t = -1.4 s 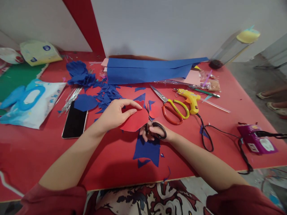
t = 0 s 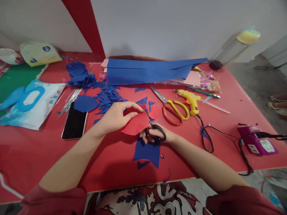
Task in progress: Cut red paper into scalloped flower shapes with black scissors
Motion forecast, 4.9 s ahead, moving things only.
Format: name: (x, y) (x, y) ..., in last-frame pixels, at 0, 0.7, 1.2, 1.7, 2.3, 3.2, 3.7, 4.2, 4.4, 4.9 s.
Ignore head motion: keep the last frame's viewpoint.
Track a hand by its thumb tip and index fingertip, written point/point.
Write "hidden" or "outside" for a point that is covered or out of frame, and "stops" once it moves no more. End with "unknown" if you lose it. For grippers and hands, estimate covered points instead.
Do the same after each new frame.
black-handled scissors: (151, 126) (151, 126) (152, 127) (153, 127) (154, 125) (156, 127) stops
red scalloped paper shape: (137, 124) (136, 126) (138, 126) (138, 127) (141, 126) (143, 125) (145, 124) stops
left hand: (136, 112)/(141, 112) (137, 114)/(142, 115) (138, 115)/(143, 115) (139, 115)/(144, 116) (141, 115)/(146, 114) (141, 114)/(146, 114) (142, 114)/(147, 113) (142, 114)/(146, 112) (142, 114)/(147, 112) (141, 114)/(147, 110)
right hand: (148, 131)/(141, 138) (149, 133)/(143, 138) (149, 134)/(143, 139) (151, 133)/(144, 139) (152, 128)/(146, 136) (148, 133)/(148, 137) (146, 130)/(149, 135) stops

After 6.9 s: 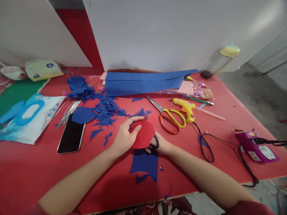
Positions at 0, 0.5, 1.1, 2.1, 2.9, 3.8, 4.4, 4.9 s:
black-handled scissors: (154, 139) (153, 140) (150, 134) (147, 135) stops
red scalloped paper shape: (143, 135) (142, 135) (137, 134) (132, 135) (130, 136) (127, 136) (128, 136) (130, 134)
left hand: (139, 125)/(143, 119) (137, 125)/(142, 119) (135, 124)/(142, 120) (132, 124)/(139, 122) (130, 125)/(139, 123) (129, 126)/(136, 123) (129, 126)/(137, 123) (131, 124)/(138, 121)
right hand: (143, 136)/(147, 145) (142, 136)/(145, 145) (137, 139)/(141, 145) (137, 142)/(142, 148) stops

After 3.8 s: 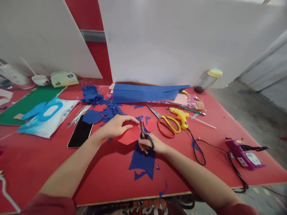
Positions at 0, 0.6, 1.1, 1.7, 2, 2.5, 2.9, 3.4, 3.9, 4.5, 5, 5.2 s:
black-handled scissors: (144, 135) (145, 136) (146, 135) (149, 137) (150, 139) (150, 139) (150, 138) (147, 136) (145, 135) (143, 136) stops
red scalloped paper shape: (130, 134) (130, 134) (132, 133) (138, 133) (140, 134) (140, 133) (140, 133) (134, 134) (130, 136) (126, 135) (122, 136) (122, 137)
left hand: (132, 125)/(138, 124) (132, 125)/(138, 124) (133, 124)/(140, 122) (137, 126)/(143, 122) (139, 126)/(144, 121) (139, 126)/(144, 121) (139, 126)/(143, 121) (135, 126)/(141, 123) (132, 128)/(139, 126) (130, 128)/(138, 126) (128, 130)/(135, 129) (127, 130)/(135, 130)
right hand: (137, 142)/(142, 149) (138, 142)/(143, 149) (138, 141)/(142, 148) (138, 140)/(141, 146) (139, 138)/(142, 144) (139, 137)/(143, 143) (140, 136)/(143, 143) (139, 140)/(142, 145) (138, 141)/(142, 148) (137, 141)/(144, 150) (138, 143)/(143, 150) (138, 143)/(143, 151)

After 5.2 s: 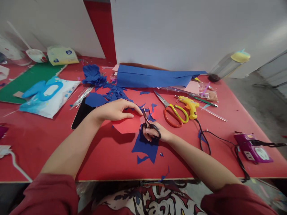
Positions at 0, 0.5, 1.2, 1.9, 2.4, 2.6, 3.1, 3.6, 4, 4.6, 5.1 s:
black-handled scissors: (148, 124) (147, 125) (147, 126) (147, 127) (147, 126) (147, 127) (149, 120) (152, 120) (158, 118) (167, 114) (166, 112)
red scalloped paper shape: (127, 122) (126, 123) (125, 123) (124, 126) (121, 126) (120, 126) (122, 128) (133, 133) (139, 128) (147, 113) (143, 113)
left hand: (133, 115)/(141, 116) (132, 117)/(141, 118) (131, 118)/(141, 119) (132, 120)/(139, 125) (129, 120)/(135, 125) (128, 119)/(134, 125) (129, 121)/(137, 127) (139, 128)/(141, 132) (137, 123)/(142, 128) (147, 110)/(145, 112) (144, 112)/(142, 115)
right hand: (144, 129)/(148, 137) (143, 130)/(148, 138) (143, 130)/(149, 139) (149, 131)/(151, 138) (149, 131)/(149, 137) (148, 130)/(151, 136) (150, 126)/(147, 133) (141, 129)/(146, 131) (146, 124)/(153, 127) (155, 115)/(161, 121) (153, 115)/(156, 118)

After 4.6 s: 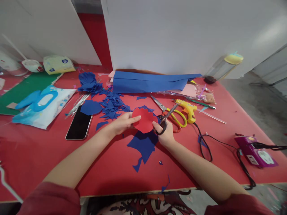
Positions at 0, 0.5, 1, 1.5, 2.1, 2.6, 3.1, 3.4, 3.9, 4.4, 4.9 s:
black-handled scissors: (164, 119) (163, 118) (159, 121) (159, 121) (157, 123) (158, 121) (148, 128) (147, 130) stops
red scalloped paper shape: (143, 120) (140, 120) (140, 126) (142, 124) (140, 127) (135, 118) (125, 103) (126, 105) (129, 109) stops
left hand: (143, 117)/(142, 118) (140, 119)/(139, 121) (141, 121)/(135, 131) (134, 124)/(141, 126) (133, 128)/(143, 129) (130, 118)/(138, 117) (121, 107)/(129, 102) (121, 108)/(129, 103) (123, 112)/(132, 108) stops
right hand: (152, 121)/(159, 127) (150, 121)/(153, 125) (147, 126)/(155, 130) (148, 124)/(157, 130) (146, 127)/(154, 131) (146, 126)/(149, 129) (151, 135)/(142, 134) (151, 135)/(143, 139) (150, 135)/(145, 141) (150, 136)/(145, 141) (149, 135)/(147, 141)

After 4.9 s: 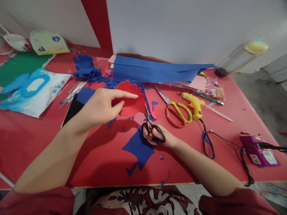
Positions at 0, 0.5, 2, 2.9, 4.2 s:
left hand: (125, 103)/(134, 96) (121, 103)/(133, 98) (123, 107)/(135, 102) (125, 108)/(137, 102) (128, 107)/(139, 100)
right hand: (154, 131)/(150, 137) (152, 132)/(151, 138) (158, 137)/(147, 142) (158, 134)/(147, 141) (158, 130)/(147, 137)

